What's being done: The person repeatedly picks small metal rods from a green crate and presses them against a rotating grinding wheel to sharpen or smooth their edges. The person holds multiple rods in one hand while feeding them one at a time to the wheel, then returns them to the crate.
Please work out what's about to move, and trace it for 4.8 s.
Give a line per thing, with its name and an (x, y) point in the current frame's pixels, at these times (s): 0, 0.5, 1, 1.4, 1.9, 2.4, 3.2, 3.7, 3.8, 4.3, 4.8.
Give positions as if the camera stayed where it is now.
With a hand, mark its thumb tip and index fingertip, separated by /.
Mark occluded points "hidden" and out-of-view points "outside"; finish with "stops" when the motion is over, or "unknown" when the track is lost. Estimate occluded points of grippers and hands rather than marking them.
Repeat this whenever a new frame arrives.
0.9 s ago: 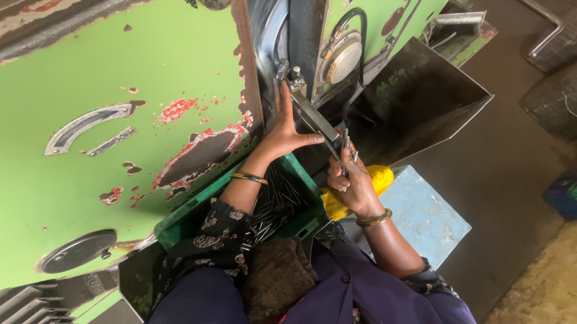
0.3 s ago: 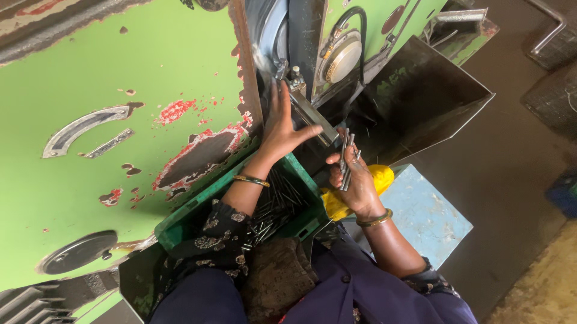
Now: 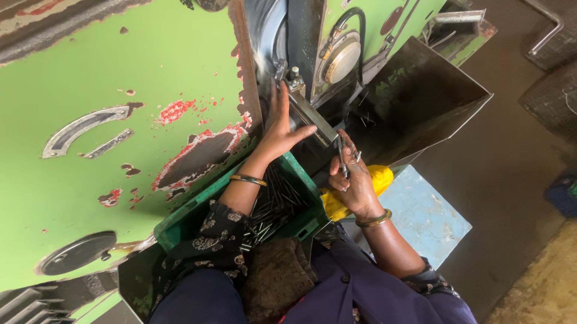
left hand: (316, 129)/(280, 79) (302, 112)/(281, 82) (317, 132)/(279, 81) (301, 109)/(279, 79) (310, 120)/(280, 80) (303, 111)/(281, 79) (301, 109)/(280, 78) (314, 129)/(281, 81) (309, 120)/(280, 80) (302, 113)/(280, 81) (317, 135)/(279, 82)
right hand: (351, 148)/(339, 133) (350, 149)/(343, 147) (346, 151)/(343, 156) (356, 147)/(344, 149) (360, 144)/(347, 154) (345, 153)/(343, 154) (356, 146)/(347, 133) (353, 147)/(346, 134) (354, 147)/(346, 137) (356, 147)/(347, 147) (348, 149)/(342, 153)

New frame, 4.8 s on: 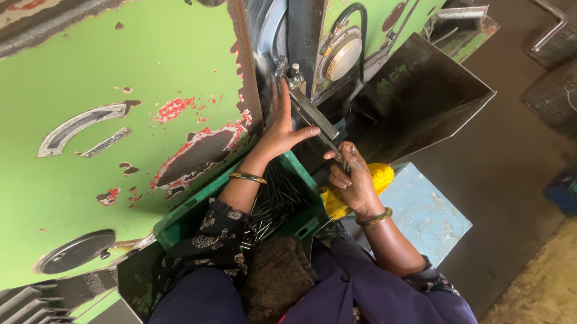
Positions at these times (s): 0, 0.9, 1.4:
bunch of small metal rods: (343, 161) (353, 152) (342, 147)
left hand: (317, 132)/(279, 79) (313, 122)/(281, 78) (305, 111)/(280, 78)
right hand: (349, 147)/(343, 151) (361, 143)/(354, 131) (350, 149)/(339, 131)

